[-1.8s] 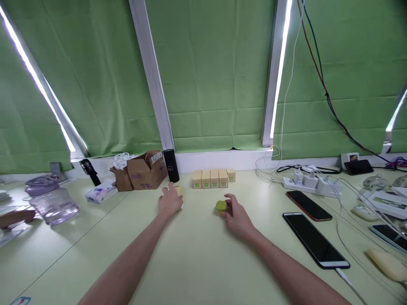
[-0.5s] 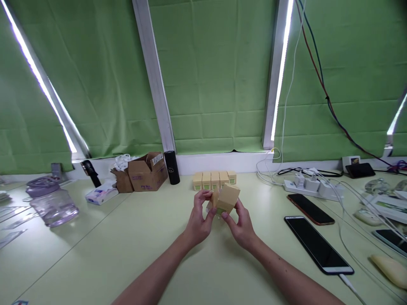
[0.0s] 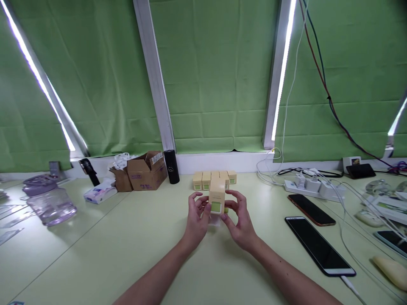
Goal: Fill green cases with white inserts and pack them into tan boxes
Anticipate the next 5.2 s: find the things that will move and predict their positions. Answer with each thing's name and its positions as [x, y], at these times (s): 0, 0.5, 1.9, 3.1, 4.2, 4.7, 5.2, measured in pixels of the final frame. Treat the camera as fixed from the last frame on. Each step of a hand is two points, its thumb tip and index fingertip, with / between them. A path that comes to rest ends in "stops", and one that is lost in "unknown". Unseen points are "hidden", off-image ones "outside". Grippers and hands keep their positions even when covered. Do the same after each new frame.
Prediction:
left hand: [209, 203]/[203, 196] [205, 203]/[208, 195] [215, 210]/[214, 200] [216, 214]/[212, 197] [213, 210]/[210, 201] unknown
right hand: [223, 213]/[228, 193] [228, 209]/[221, 198] [224, 210]/[222, 198] [224, 209]/[220, 199] stops

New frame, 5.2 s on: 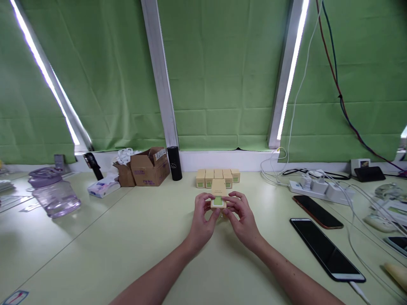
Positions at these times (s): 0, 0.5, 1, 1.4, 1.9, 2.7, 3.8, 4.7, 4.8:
small tan cardboard box: [219, 199] [218, 192] [207, 196] [214, 209] [218, 214] [222, 222] stops
small green case: hidden [225, 211] [226, 209] [229, 207] [232, 205] [240, 192] [229, 201] [222, 214] [222, 214]
right hand: [226, 208]/[222, 200] [223, 217]/[217, 202] [229, 214]/[224, 201] [235, 212]/[230, 202] [237, 210]/[234, 204] [241, 197]/[243, 188] [232, 207]/[230, 198] [229, 210]/[224, 212] [228, 210]/[224, 212]

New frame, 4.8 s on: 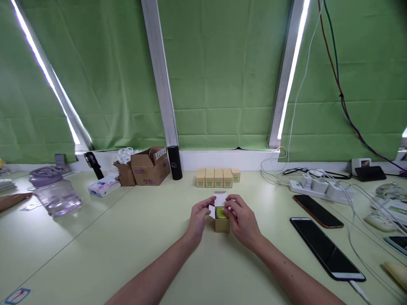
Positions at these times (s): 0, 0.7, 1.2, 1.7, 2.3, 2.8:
left hand: [210, 213]/[217, 199] [211, 212]/[217, 199] [214, 209]/[215, 197] [218, 208]/[214, 199] [221, 210]/[212, 204] [221, 211]/[217, 200]
right hand: [229, 209]/[224, 211] [229, 206]/[224, 210] [239, 202]/[235, 197] [235, 205]/[234, 197] [232, 207]/[232, 197] [230, 207]/[231, 197]

